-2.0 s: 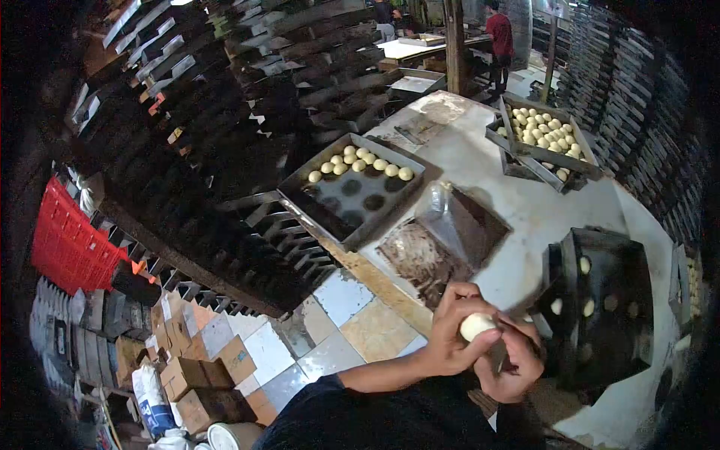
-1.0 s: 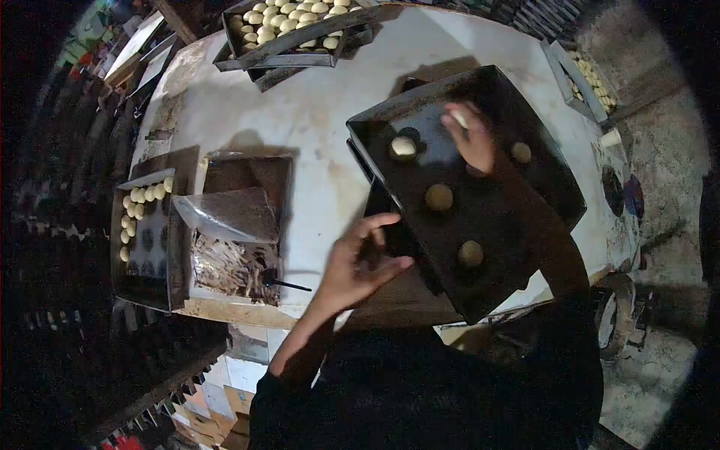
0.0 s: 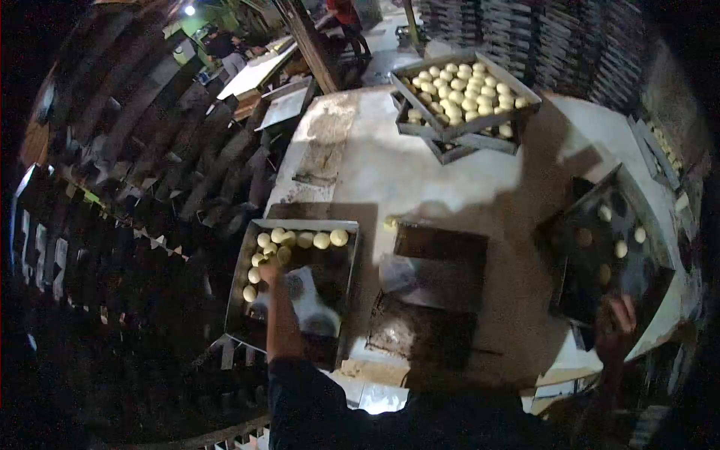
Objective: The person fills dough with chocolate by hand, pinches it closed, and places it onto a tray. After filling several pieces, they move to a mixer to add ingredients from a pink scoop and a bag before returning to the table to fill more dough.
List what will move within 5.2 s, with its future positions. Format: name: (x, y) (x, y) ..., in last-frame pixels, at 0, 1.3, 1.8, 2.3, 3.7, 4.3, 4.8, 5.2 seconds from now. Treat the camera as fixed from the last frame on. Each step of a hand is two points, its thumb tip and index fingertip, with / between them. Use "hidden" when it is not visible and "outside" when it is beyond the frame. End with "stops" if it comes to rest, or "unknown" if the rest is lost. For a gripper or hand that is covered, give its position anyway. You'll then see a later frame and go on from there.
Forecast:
pale dough ball: (268, 268) (593, 323) (502, 397) (480, 399) (368, 441) (408, 378) (441, 353) (426, 419)
black spoon: (481, 351) (481, 351) (481, 351) (481, 351) (470, 336) (462, 357) (450, 335) (483, 343)
left hand: (278, 251)/(269, 259) (581, 325)/(571, 311) (478, 396)/(480, 385) (450, 407)/(454, 391) (356, 435)/(364, 420) (390, 379)/(388, 361) (411, 350)/(424, 342) (427, 403)/(401, 373)
right hand: (604, 309)/(607, 298) (566, 291)/(549, 293) (527, 339)/(542, 318) unknown

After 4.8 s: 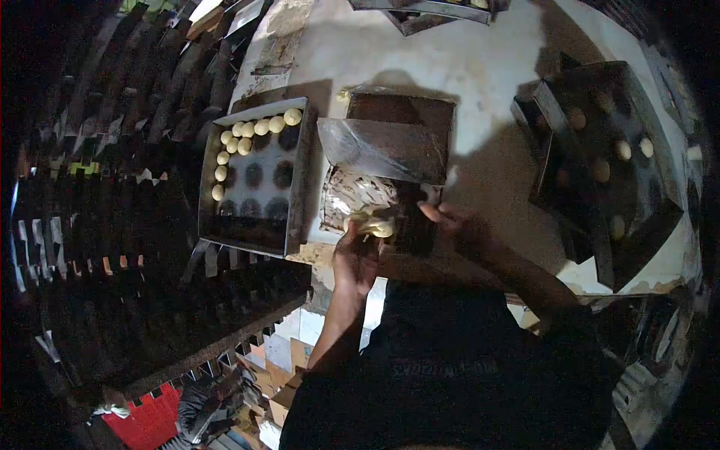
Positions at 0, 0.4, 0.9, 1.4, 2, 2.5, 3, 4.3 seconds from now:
pale dough ball: (371, 224) (344, 244) (321, 381) (395, 372) (582, 299) (609, 261) hidden (638, 207)
pale dough ball: (233, 144) (233, 144) (233, 144) (233, 144) (233, 144) (233, 144) hidden (452, 209)
black spoon: (403, 210) (449, 226) (449, 226) (449, 226) (449, 226) (449, 226) hidden hidden
left hand: (349, 224)/(366, 215) (343, 285)/(319, 246) (304, 440)/(290, 416) (363, 442)/(383, 402) (660, 325)/(670, 272) (635, 279)/(634, 260) (503, 218)/(499, 199) (520, 256)/(511, 227)
right hand: (441, 223)/(425, 206) (342, 295)/(345, 264) (302, 430)/(298, 411) (385, 435)/(384, 433) (645, 310)/(650, 301) (644, 269)/(647, 244) (633, 216)/(638, 193) (549, 278)/(556, 239)

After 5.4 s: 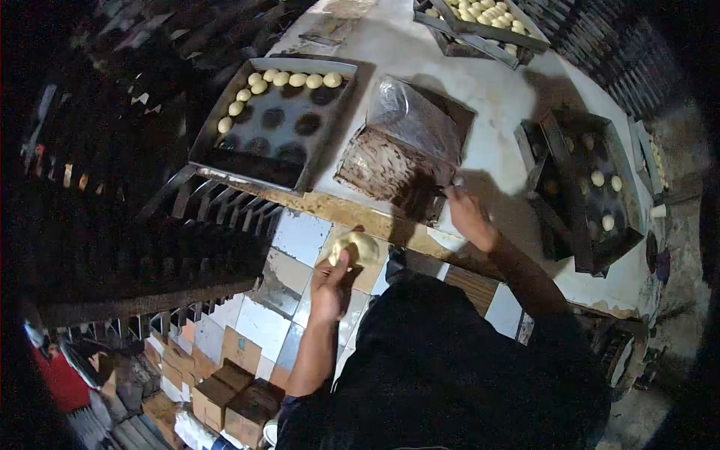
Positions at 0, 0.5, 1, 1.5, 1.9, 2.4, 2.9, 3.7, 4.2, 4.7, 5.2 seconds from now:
pale dough ball: (354, 249) (341, 223) (394, 200) (370, 204) (313, 245) (330, 326) (509, 255) hidden hidden (604, 147) (604, 147)
pale dough ball: (314, 81) (314, 81) (314, 81) (314, 81) (314, 81) (314, 81) (314, 81) (314, 81) (314, 81) (314, 81) (390, 74)
black spoon: (446, 189) (437, 188) (415, 190) (456, 213) stops
left hand: (344, 252)/(356, 245) (345, 204)/(349, 193) (388, 176)/(400, 176) (354, 194)/(365, 173) (330, 305)/(281, 271) (320, 377)/(306, 358) (547, 260)/(552, 250) (592, 204)/(589, 196) (565, 141)/(557, 114) (315, 87)/(307, 96) (403, 81)/(374, 62)
right hand: (458, 207)/(449, 190) (457, 196)/(453, 202) (442, 195)/(434, 178) (408, 191)/(403, 188) (308, 301)/(306, 286) (320, 374)/(317, 350) (582, 255)/(591, 231) (624, 184)/(624, 168) (598, 140)/(600, 131) (602, 142)/(601, 129) (497, 127)/(492, 123)

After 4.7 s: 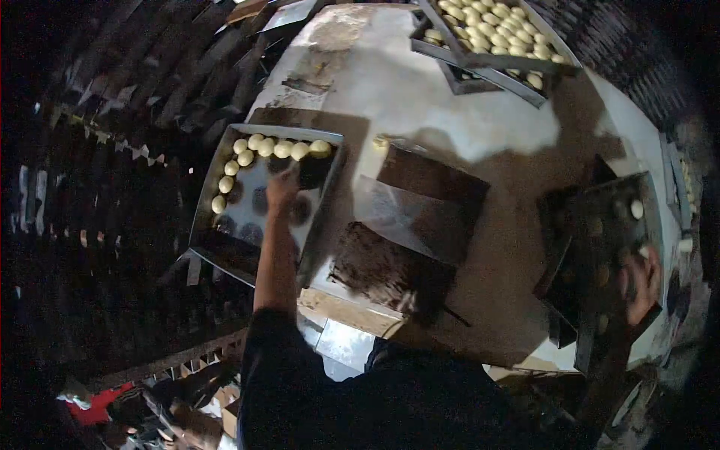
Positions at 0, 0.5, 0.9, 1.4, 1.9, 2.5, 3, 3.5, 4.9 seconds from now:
pale dough ball: (299, 151) (355, 223) (462, 393) (353, 439) (353, 429) (368, 355) (413, 321) (390, 346) outside
black spoon: (452, 314) (452, 314) (452, 314) (452, 314) (442, 308) (442, 289) (427, 312) (465, 307) (465, 307)
left hand: (298, 168)/(294, 173) (371, 236)/(332, 207) (460, 390)/(450, 357) (348, 444)/(361, 435) (341, 427)/(356, 417) (358, 357)/(359, 334) (391, 316)/(410, 307) (369, 346)/(385, 320) outside/(410, 448)
right hand: (633, 271)/(636, 253) (492, 289)/(489, 277) (476, 417)/(484, 397) (362, 425)/(354, 402) (453, 327)/(459, 304) (449, 304)/(445, 293) (447, 318)/(439, 314) (415, 346)/(413, 338) outside

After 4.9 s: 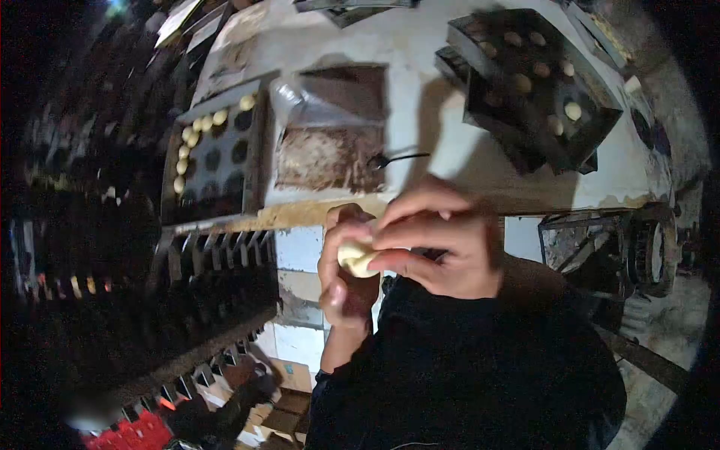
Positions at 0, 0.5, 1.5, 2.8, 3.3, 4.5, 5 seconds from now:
pale dough ball: (358, 255) (570, 61) (585, 95) stops
pale dough ball: (246, 102) (246, 102) (246, 102) (246, 102) (246, 102) (371, 134) (372, 181)
left hand: (336, 284)/(359, 229) (599, 101)/(549, 34) (552, 75)/(546, 57) (535, 81)/(530, 68) (511, 71)/(503, 55) (337, 81)/(329, 65) (383, 148)/(356, 122)
right hand: (382, 262)/(384, 230) (576, 90)/(580, 71) (581, 105)/(584, 88) (536, 84)/(528, 74) (553, 81)/(547, 68) (341, 81)/(329, 48) (408, 138)/(390, 109)

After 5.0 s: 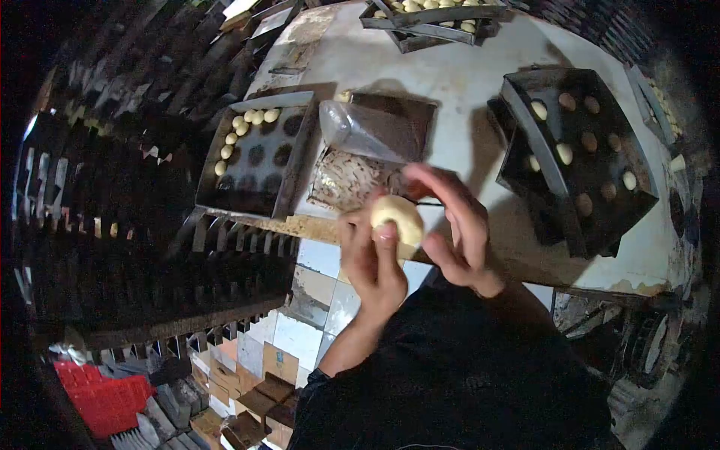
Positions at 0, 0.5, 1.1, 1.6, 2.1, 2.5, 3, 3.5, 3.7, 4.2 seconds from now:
pale dough ball: (396, 220) (322, 300) (331, 265) (342, 228) (384, 211) (351, 214) (294, 262) (290, 337) (294, 325) (270, 255)
black spoon: (425, 204) (425, 204) (411, 198) (419, 191) (392, 201) (401, 206) (424, 206) stops
left hand: (392, 223)/(376, 191) (280, 335)/(293, 323) (289, 269)/(305, 257) (307, 210)/(324, 200) (349, 190)/(366, 188) (308, 207)/(321, 195) (278, 304)/(245, 284) (247, 378)/(231, 368) (252, 349)/(215, 330) (214, 244)/(181, 228)
right hand: (411, 228)/(403, 196) (287, 320)/(287, 305) (423, 216)/(414, 199) (421, 203)/(427, 198) (398, 197)/(391, 189) (385, 205)/(385, 188) (262, 303)/(260, 291) (234, 380)/(230, 362) (235, 358)/(222, 342) (216, 245)/(203, 231)

